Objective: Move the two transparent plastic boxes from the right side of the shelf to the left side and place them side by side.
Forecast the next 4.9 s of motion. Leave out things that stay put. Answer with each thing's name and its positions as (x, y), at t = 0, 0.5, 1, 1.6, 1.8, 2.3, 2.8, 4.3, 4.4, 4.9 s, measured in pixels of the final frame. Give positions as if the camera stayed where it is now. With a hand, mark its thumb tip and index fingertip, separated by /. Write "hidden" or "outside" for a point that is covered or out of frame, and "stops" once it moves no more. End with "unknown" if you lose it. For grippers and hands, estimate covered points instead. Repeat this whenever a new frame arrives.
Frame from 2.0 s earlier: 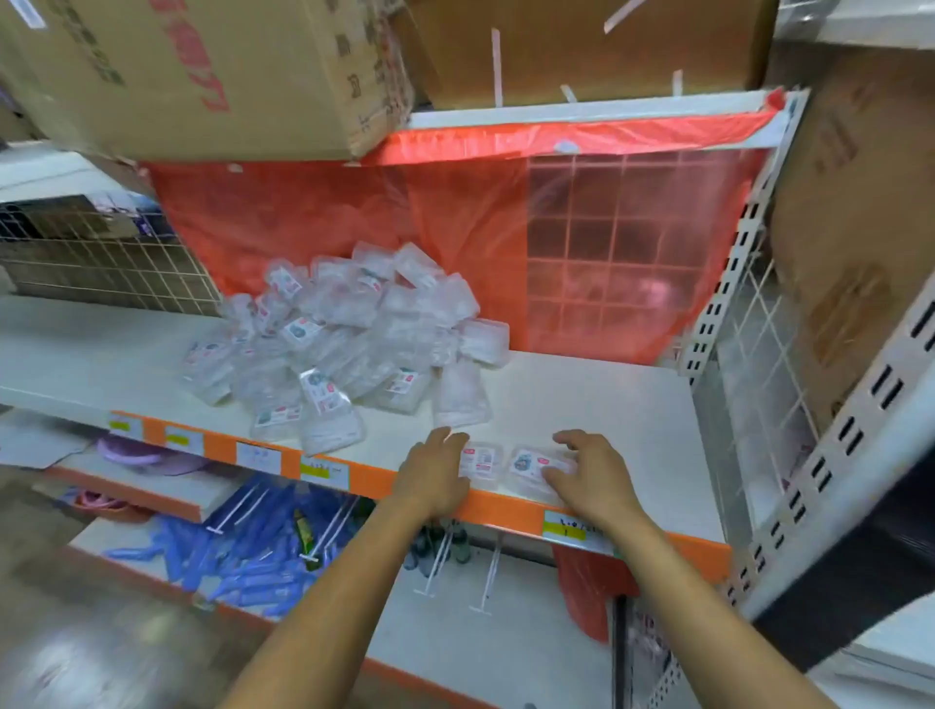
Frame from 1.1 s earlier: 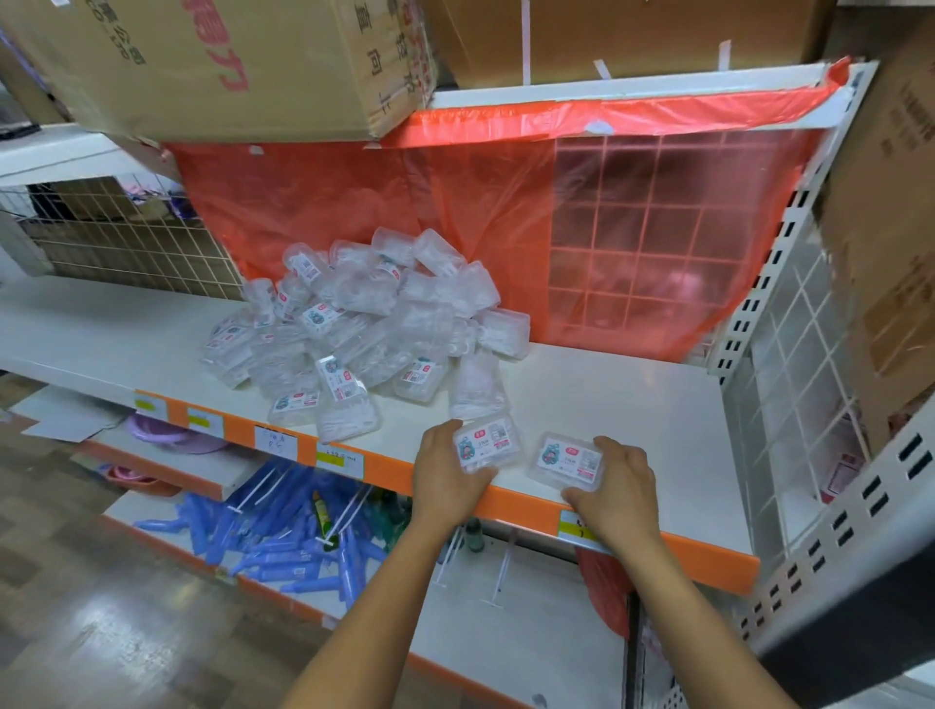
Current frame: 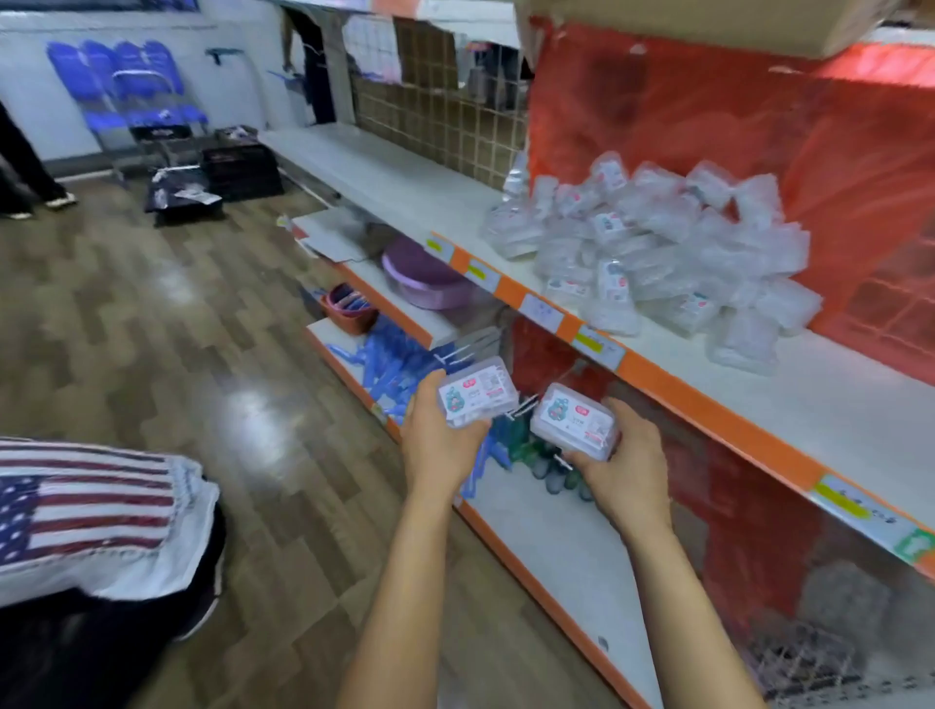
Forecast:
transparent plastic box with label: (478, 393) (414, 337) (368, 276) (285, 210) (275, 198) (272, 156) (294, 150) (328, 133) (332, 132) (345, 124)
transparent plastic box with label: (574, 421) (495, 344) (431, 262) (334, 206) (323, 190) (310, 152) (323, 147) (343, 139) (345, 137) (355, 130)
left hand: (484, 422)/(446, 372) (418, 350)/(385, 310) (377, 289)/(346, 259) (285, 222)/(266, 198) (279, 206)/(258, 187) (272, 159)/(256, 139) (288, 151)/(282, 136) (318, 128)/(322, 117) (322, 128)/(326, 118) (331, 123)/(337, 118)
right hand: (568, 455)/(607, 401) (492, 361)/(514, 312) (433, 279)/(444, 241) (328, 216)/(346, 189) (317, 200)/(332, 179) (306, 158)/(320, 138) (318, 154)/(333, 134) (337, 139)/(355, 129) (340, 137)/(357, 127) (349, 132)/(359, 125)

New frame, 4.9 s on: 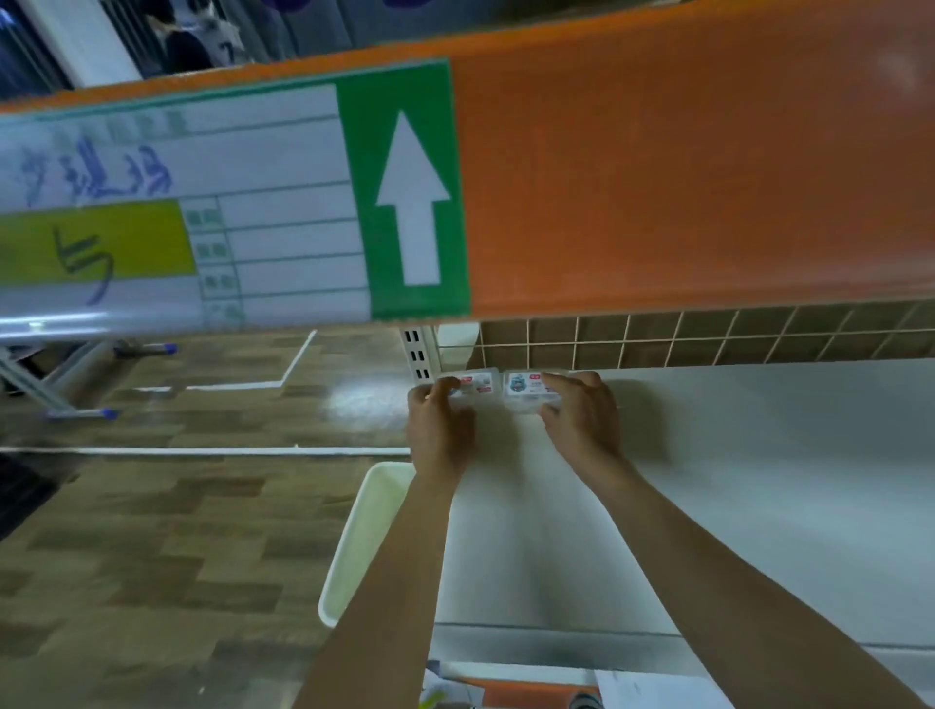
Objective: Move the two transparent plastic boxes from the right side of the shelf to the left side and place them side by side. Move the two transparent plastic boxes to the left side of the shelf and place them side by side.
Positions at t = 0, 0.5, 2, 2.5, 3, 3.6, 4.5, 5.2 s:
left hand: (462, 410)/(459, 386) (445, 413)/(450, 376) (473, 424)/(481, 387) (544, 425)/(559, 399) outside/(931, 457) outside outside outside
right hand: (545, 404)/(545, 372) (536, 413)/(540, 386) (530, 423)/(523, 386) (581, 431)/(571, 392) outside outside outside outside

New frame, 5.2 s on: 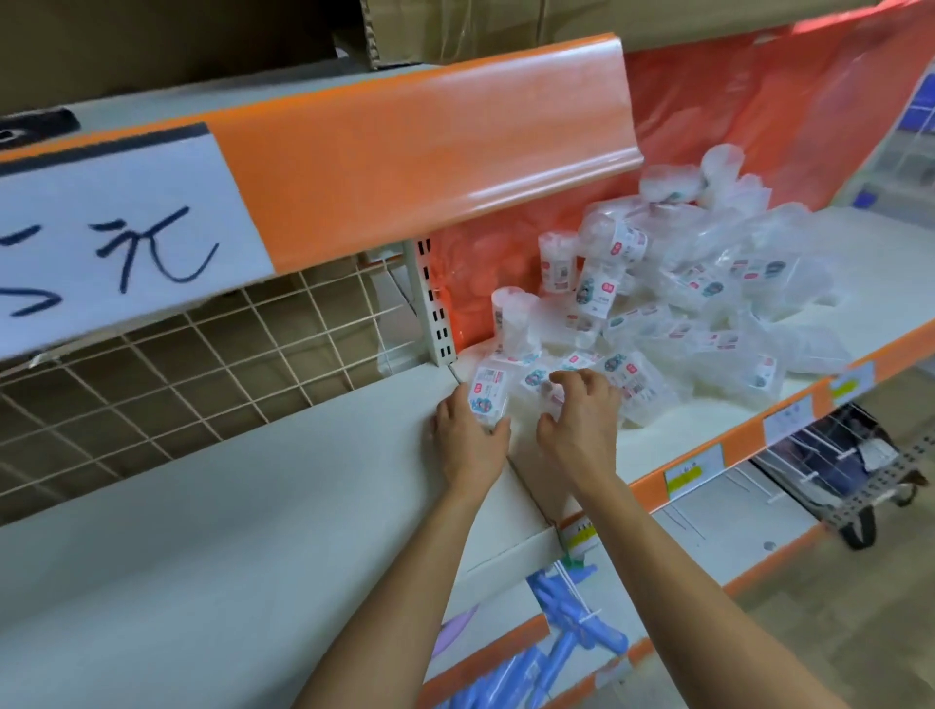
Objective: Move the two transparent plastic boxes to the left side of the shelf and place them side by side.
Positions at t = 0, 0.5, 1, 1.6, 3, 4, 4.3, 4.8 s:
transparent plastic box with label: (489, 390) (356, 453) (149, 536) outside outside stops
transparent plastic box with label: (544, 386) (408, 444) (209, 520) (9, 604) outside stops
left hand: (502, 420)/(464, 387) (362, 484)/(341, 448) (142, 575)/(126, 534) outside outside outside (12, 566)/(11, 548) (250, 487)/(248, 459)
right hand: (551, 418)/(552, 378) (424, 474)/(418, 425) (222, 556)/(213, 504) (24, 639)/(15, 585) outside outside (49, 563)/(39, 522) (269, 501)/(275, 467)

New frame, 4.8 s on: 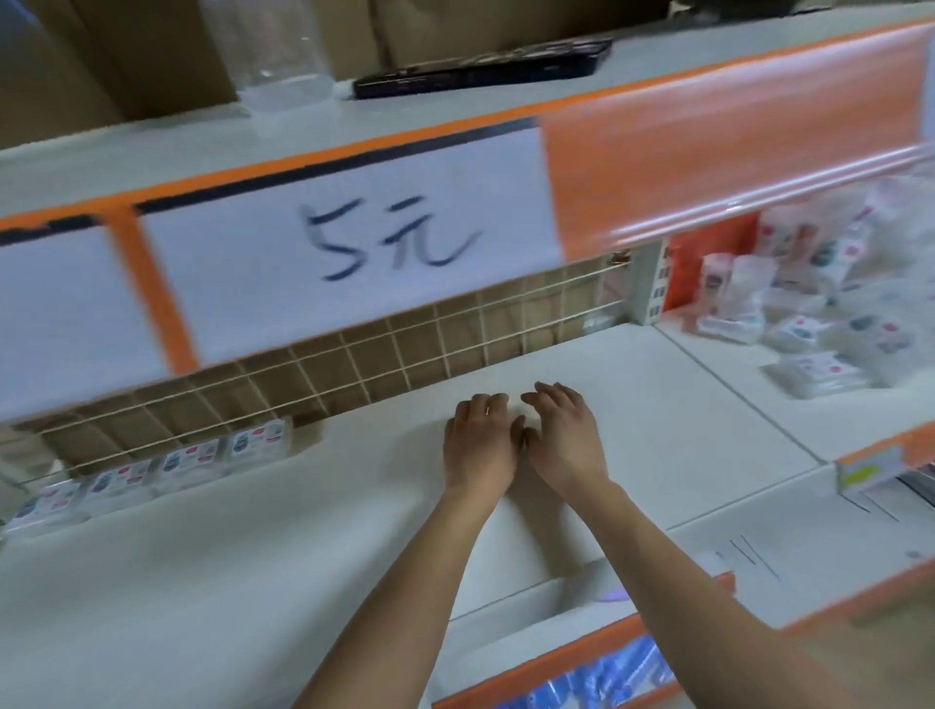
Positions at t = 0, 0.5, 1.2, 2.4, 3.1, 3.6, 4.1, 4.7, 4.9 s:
transparent plastic box with label: (823, 373) (823, 373) (829, 365) (569, 389) (338, 501) (235, 531) (138, 546) (15, 560) (13, 557)
transparent plastic box with label: (885, 345) (885, 345) (877, 331) (627, 364) (398, 469) (319, 501) (242, 517) (114, 545) (105, 543)
left hand: (522, 410)/(506, 388) (679, 393)/(662, 367) (819, 390)/(794, 351) (570, 402)/(534, 380) (367, 521)/(335, 483) (258, 544)/(218, 527) (162, 565)/(121, 552) (53, 569)/(5, 568) (49, 563)/outside
right hand: (539, 423)/(535, 396) (709, 406)/(702, 373) (871, 375)/(886, 336) (629, 395)/(628, 361) (412, 500)/(412, 454) (340, 536)/(327, 490) (267, 540)/(247, 503) (129, 561)/(120, 517) (123, 563)/(112, 519)

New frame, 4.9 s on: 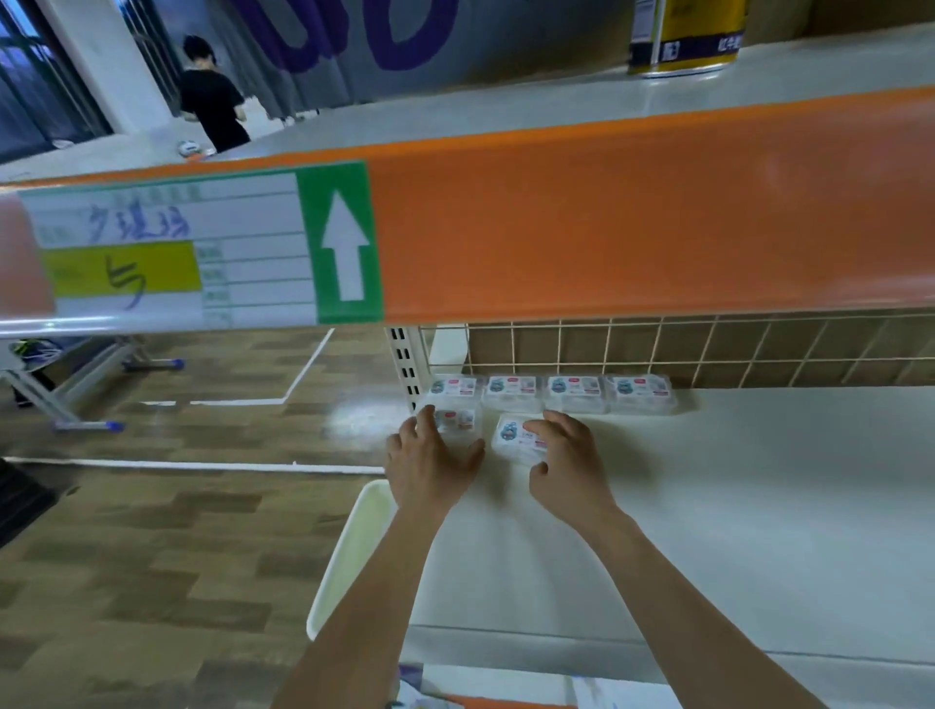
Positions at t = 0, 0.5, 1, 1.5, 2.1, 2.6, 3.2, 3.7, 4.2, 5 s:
transparent plastic box with label: (522, 437) (512, 426) stops
left hand: (477, 438)/(429, 410) (476, 436)/(436, 399) (477, 434)/(434, 397) (477, 439)/(429, 395) (479, 443)/(439, 407) (596, 450)/(589, 425) outside outside outside outside
right hand: (546, 460)/(529, 418) (531, 444)/(521, 406) (525, 442)/(520, 404) (523, 445)/(525, 406) (524, 443)/(515, 411) (619, 465)/(613, 427) outside outside outside outside

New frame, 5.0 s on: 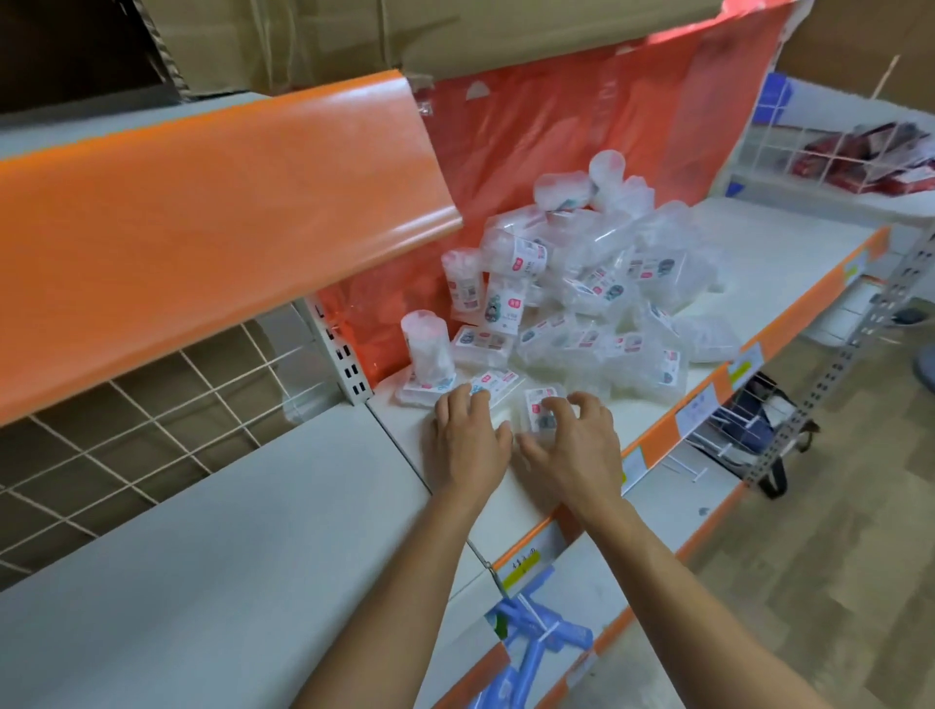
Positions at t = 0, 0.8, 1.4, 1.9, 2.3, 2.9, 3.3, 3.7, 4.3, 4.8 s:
transparent plastic box with label: (492, 389) (463, 423) (337, 498) outside outside outside outside outside outside outside
transparent plastic box with label: (545, 411) (508, 435) (399, 500) (150, 697) outside outside outside outside outside outside
left hand: (502, 429)/(483, 398) (468, 458)/(449, 436) (349, 536)/(327, 511) outside outside outside outside outside outside outside
right hand: (523, 432)/(546, 409) (506, 450)/(515, 413) (413, 515)/(410, 450) outside/(175, 614) outside outside outside outside outside outside

